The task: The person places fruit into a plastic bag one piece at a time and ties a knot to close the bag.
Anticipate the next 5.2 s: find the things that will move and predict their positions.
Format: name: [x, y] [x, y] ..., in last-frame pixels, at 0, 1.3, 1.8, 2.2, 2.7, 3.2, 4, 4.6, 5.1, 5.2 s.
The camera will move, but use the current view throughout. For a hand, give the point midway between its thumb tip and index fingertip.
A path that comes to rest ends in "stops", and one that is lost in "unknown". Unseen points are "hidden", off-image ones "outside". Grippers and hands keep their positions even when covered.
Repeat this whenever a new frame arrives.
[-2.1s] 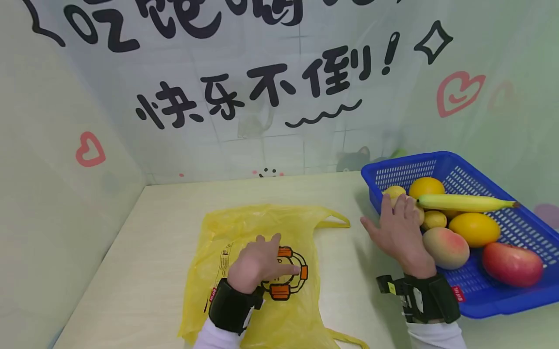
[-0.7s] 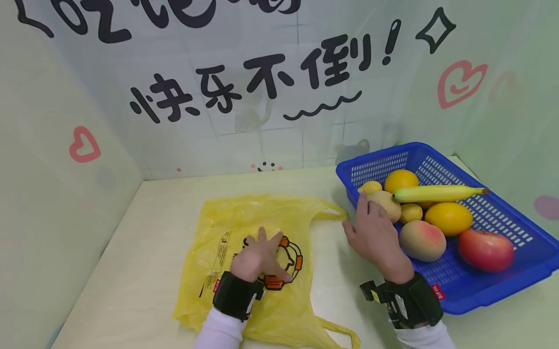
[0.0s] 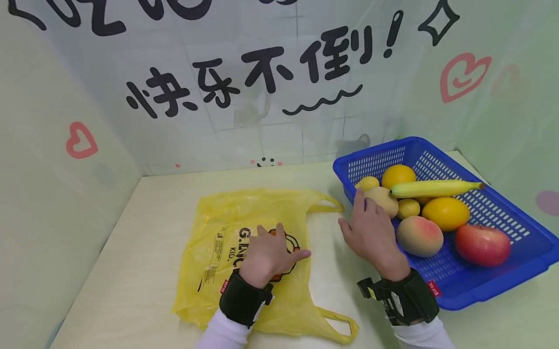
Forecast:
yellow plastic bag: [247, 260] [254, 246] [271, 244] [266, 244] [262, 248] [273, 246] stops
left hand: [289, 235] [288, 216] [271, 203] [229, 187] [217, 184] [245, 194] [245, 191] stops
right hand: [344, 204] [291, 241] [291, 246] [299, 257] [301, 256] [300, 241] [336, 225] [355, 194] [363, 208] [363, 209]

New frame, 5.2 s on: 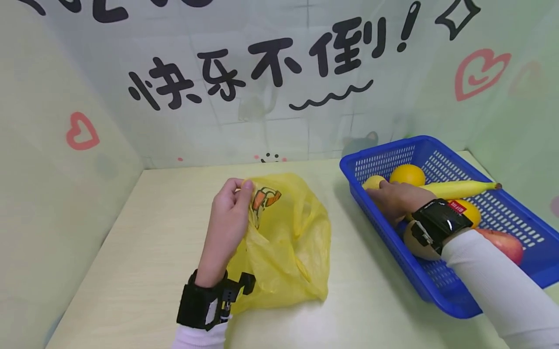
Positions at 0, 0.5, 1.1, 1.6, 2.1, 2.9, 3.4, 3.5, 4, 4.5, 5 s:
yellow plastic bag: [279, 244] [279, 244] [280, 244] [279, 244] [280, 244] [280, 248] [279, 252] [278, 252] [273, 254] [270, 255] [267, 256]
peach with red blush: [390, 207] [390, 207] [380, 191] [384, 166] [354, 170] [290, 206] [276, 221] [274, 225] hidden hidden hidden
right hand: [370, 209] [367, 206] [362, 190] [367, 165] [338, 166] [278, 205] [265, 222] [261, 227] [250, 248] [247, 253] [258, 256]

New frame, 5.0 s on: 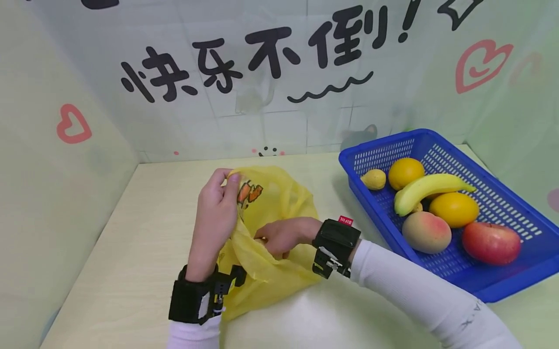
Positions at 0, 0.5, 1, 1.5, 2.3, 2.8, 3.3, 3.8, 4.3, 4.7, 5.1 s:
yellow plastic bag: [266, 252] [263, 251] [265, 245] [266, 241] stops
peach with red blush: [426, 233] [426, 233] [426, 233] [426, 233] [426, 233] [427, 234] [428, 234] [426, 234] [427, 228] [420, 202] [386, 192]
left hand: [240, 176] [224, 180] [224, 175] [223, 176] [221, 176] [218, 176] [215, 175] stops
right hand: [257, 251] [265, 248] [274, 250] [296, 227] [386, 209] [399, 230] [407, 237] [404, 237] [401, 229] [392, 202] [363, 186]

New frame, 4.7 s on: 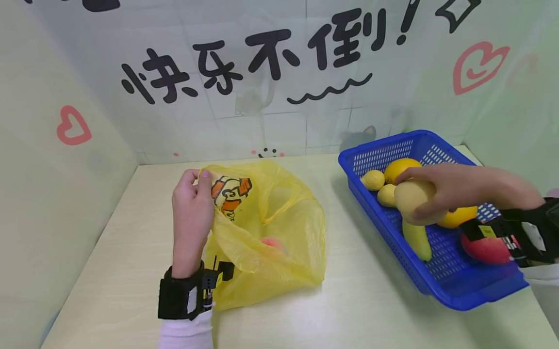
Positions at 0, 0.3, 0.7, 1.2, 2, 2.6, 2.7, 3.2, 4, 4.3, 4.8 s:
yellow plastic bag: [265, 238] [265, 237] [265, 238] [265, 238] [260, 243] [258, 244] [258, 244] [255, 246] [257, 245] [259, 244] [261, 241]
peach with red blush: [419, 201] [386, 190] [333, 182] [273, 194] [244, 210] [238, 214] [236, 216] [238, 219] [240, 224] [245, 223] [249, 227]
right hand: [392, 202] [363, 186] [314, 182] [264, 191] [239, 212] [236, 212] [237, 212] [238, 214] [239, 220] [245, 221] [302, 182]

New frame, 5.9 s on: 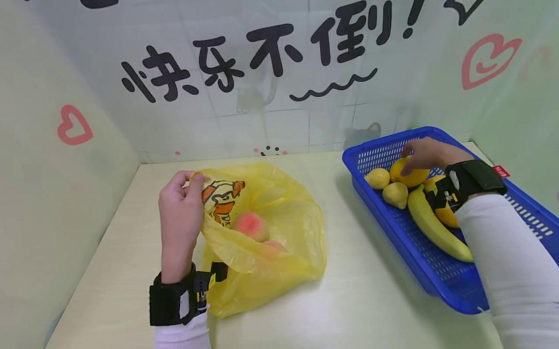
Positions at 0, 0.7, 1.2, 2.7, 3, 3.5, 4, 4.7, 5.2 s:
round orange: [409, 172] [407, 169] [406, 168] [383, 139] [352, 148] [309, 171] [281, 196] [270, 219] [269, 227]
right hand: [393, 166] [396, 170] [394, 170] [371, 135] [339, 146] [298, 171] [272, 196] [264, 218] [260, 225]

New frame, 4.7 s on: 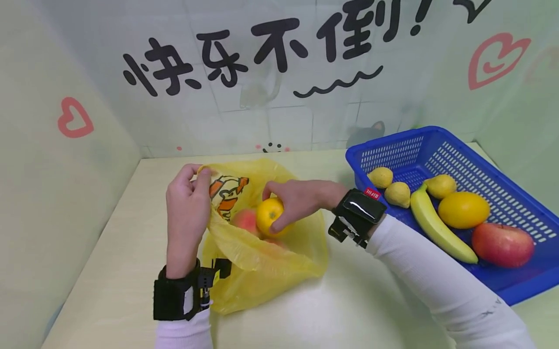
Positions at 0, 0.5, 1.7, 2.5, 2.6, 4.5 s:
round orange: [273, 217] [272, 225] [278, 231] [298, 251] stops
right hand: [266, 215] [262, 222] [264, 223] [278, 225] [292, 211] unknown

